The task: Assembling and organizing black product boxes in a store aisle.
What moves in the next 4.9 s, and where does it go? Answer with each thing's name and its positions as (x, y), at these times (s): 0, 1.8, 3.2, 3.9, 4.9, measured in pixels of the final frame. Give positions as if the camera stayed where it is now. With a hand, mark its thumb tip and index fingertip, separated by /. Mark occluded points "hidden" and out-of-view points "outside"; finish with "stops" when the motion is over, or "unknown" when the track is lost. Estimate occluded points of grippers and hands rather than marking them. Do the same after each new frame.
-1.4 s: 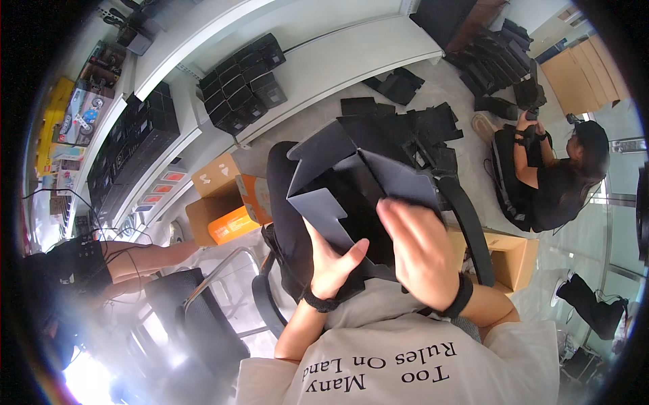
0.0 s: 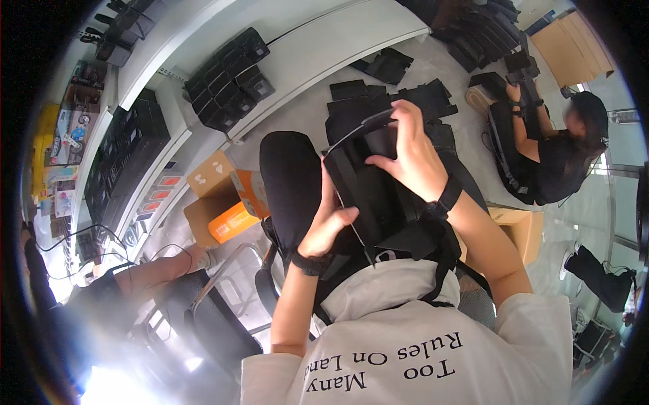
black folding product box: (377, 190) (368, 204) (367, 193) (368, 194) (392, 177)
left hand: (351, 208)/(331, 162) (378, 167)/(364, 165) (372, 175)/(363, 151) (373, 177)/(364, 158) (326, 161)/(313, 150)
right hand: (377, 154)/(395, 113) (396, 190)/(402, 179) (399, 187)/(406, 176) (383, 190)/(395, 184) (416, 150)/(425, 146)

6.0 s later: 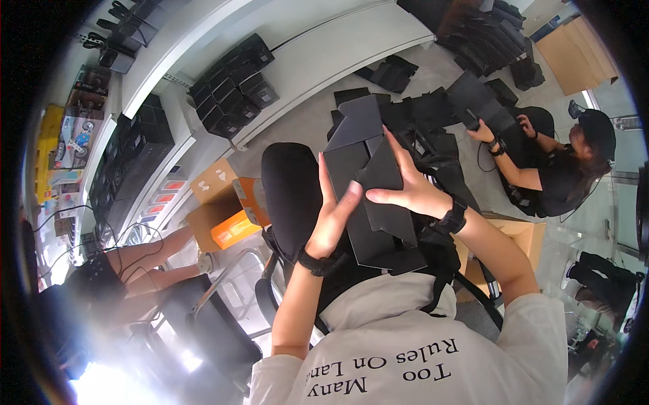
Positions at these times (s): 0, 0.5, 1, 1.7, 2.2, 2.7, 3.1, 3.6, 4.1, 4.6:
black folding product box: (370, 192) (354, 193) (355, 198) (370, 205) (370, 218) (389, 224) (392, 220) (392, 220) (394, 222) (395, 211)
left hand: (359, 184)/(323, 157) (325, 182)/(304, 167) (342, 195)/(313, 167) (334, 185)/(293, 137) (354, 190)/(363, 168) (345, 223)/(342, 201) (359, 222)/(357, 193) (360, 223)/(358, 192) (360, 223)/(360, 193) (354, 209)/(349, 188)
right hand: (371, 195)/(385, 127) (365, 218)/(374, 150) (369, 214)/(357, 174) (378, 198)/(387, 149) (393, 246)/(370, 172) (427, 171)/(442, 166) (380, 214)/(375, 202) (376, 207)/(377, 202) (377, 213)/(374, 199) (440, 165)/(445, 159)

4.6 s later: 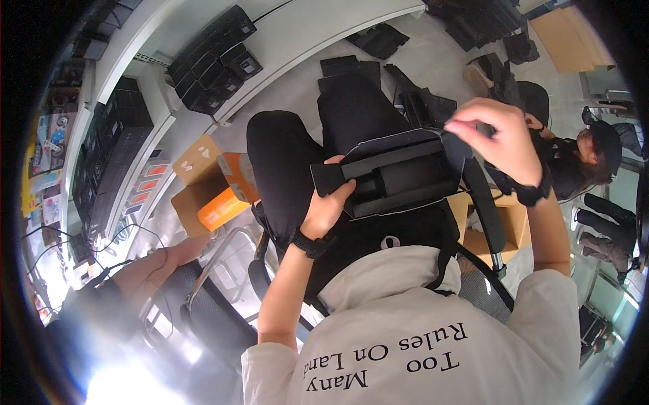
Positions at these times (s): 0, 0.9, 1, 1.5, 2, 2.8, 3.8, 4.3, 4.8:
black folding product box: (398, 179) (394, 182) (396, 181) (396, 189) (403, 188) (393, 204) (392, 190) (388, 185) (384, 194)
left hand: (354, 178)/(347, 155) (355, 171)/(347, 164) (354, 172)/(345, 165) (376, 191)/(381, 155) (354, 203)/(338, 155) (349, 198)/(332, 173) (368, 187)/(368, 169) (397, 214)/(384, 192) (394, 231)/(384, 210)
right hand: (453, 130)/(457, 124) (435, 168)/(435, 140) (447, 165)/(444, 132) (424, 180)/(412, 152) (446, 174)/(458, 153) (446, 167)/(453, 166) (409, 168)/(401, 144) (405, 183)/(394, 125) (401, 201)/(400, 179)

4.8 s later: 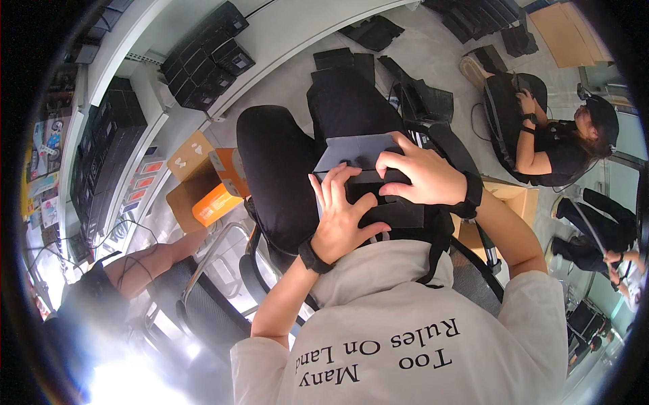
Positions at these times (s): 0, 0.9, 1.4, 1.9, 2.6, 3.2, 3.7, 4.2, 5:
black folding product box: (370, 187) (365, 193) (360, 194) (368, 188) (368, 186) (351, 153) (356, 128) (362, 142) (358, 149)
left hand: (382, 225)/(370, 204) (340, 186)/(330, 149) (333, 192)/(329, 161) (337, 187)/(320, 152) (339, 185)/(331, 173) (351, 131)/(312, 122) (368, 125)/(314, 101) (372, 126)/(314, 98) (352, 119)/(326, 102)
right hand: (388, 195)/(386, 172) (380, 219)/(390, 191) (382, 223)/(375, 202) (394, 199)/(383, 175) (412, 195)/(430, 175) (373, 169)/(361, 138) (375, 141)/(378, 103) (370, 143)/(376, 108) (369, 144)/(375, 110)

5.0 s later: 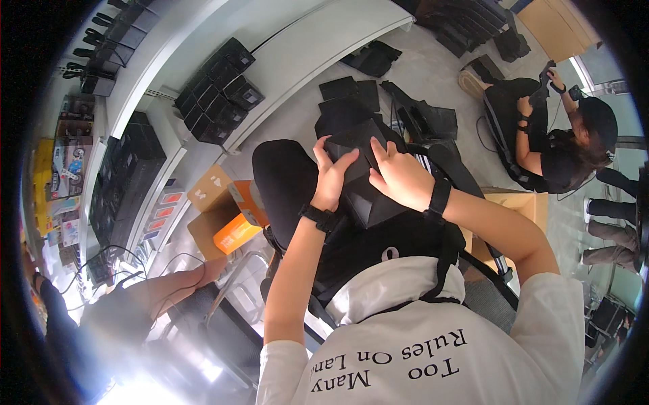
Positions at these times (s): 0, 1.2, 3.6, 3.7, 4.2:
black folding product box: (365, 176) (369, 171) (312, 119) (316, 111) (310, 138)
left hand: (357, 149)/(333, 134) (386, 196)/(331, 159) (239, 159)/(287, 126) (266, 133)/(297, 120) (276, 151)/(280, 146)
right hand: (375, 170)/(377, 138) (380, 176)/(384, 148) (339, 128)/(301, 111) (334, 121)/(304, 116) (436, 8)/(434, 6)

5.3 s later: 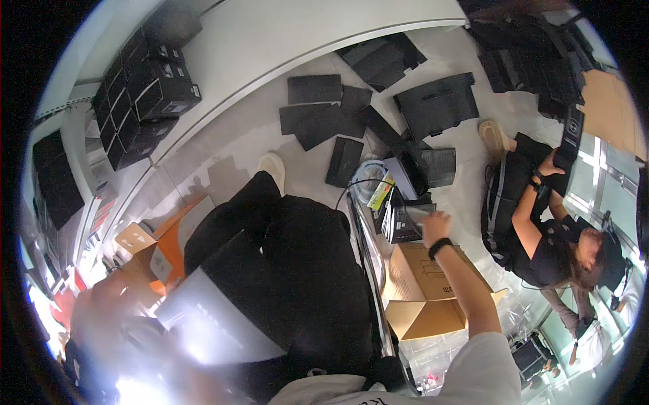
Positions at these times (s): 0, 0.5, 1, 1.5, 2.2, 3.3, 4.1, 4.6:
black folding product box: (223, 309) outside (241, 403) (248, 385) (374, 398) (344, 377) (336, 365) (328, 378)
printed black box sleeve: (414, 222) outside outside outside outside outside stops
left hand: (142, 339)/(148, 293) outside/(236, 368) (174, 395)/(200, 364) (189, 395)/(191, 354) (177, 363)/(164, 360) (164, 361)/(158, 358) (162, 362)/(152, 350) (162, 375)/(146, 341)
right hand: (428, 223)/(430, 222) (440, 373)/(432, 384) outside outside/(328, 404) outside/(417, 403) (398, 400)/(374, 383) (370, 394)/(370, 355) outside/(371, 371)

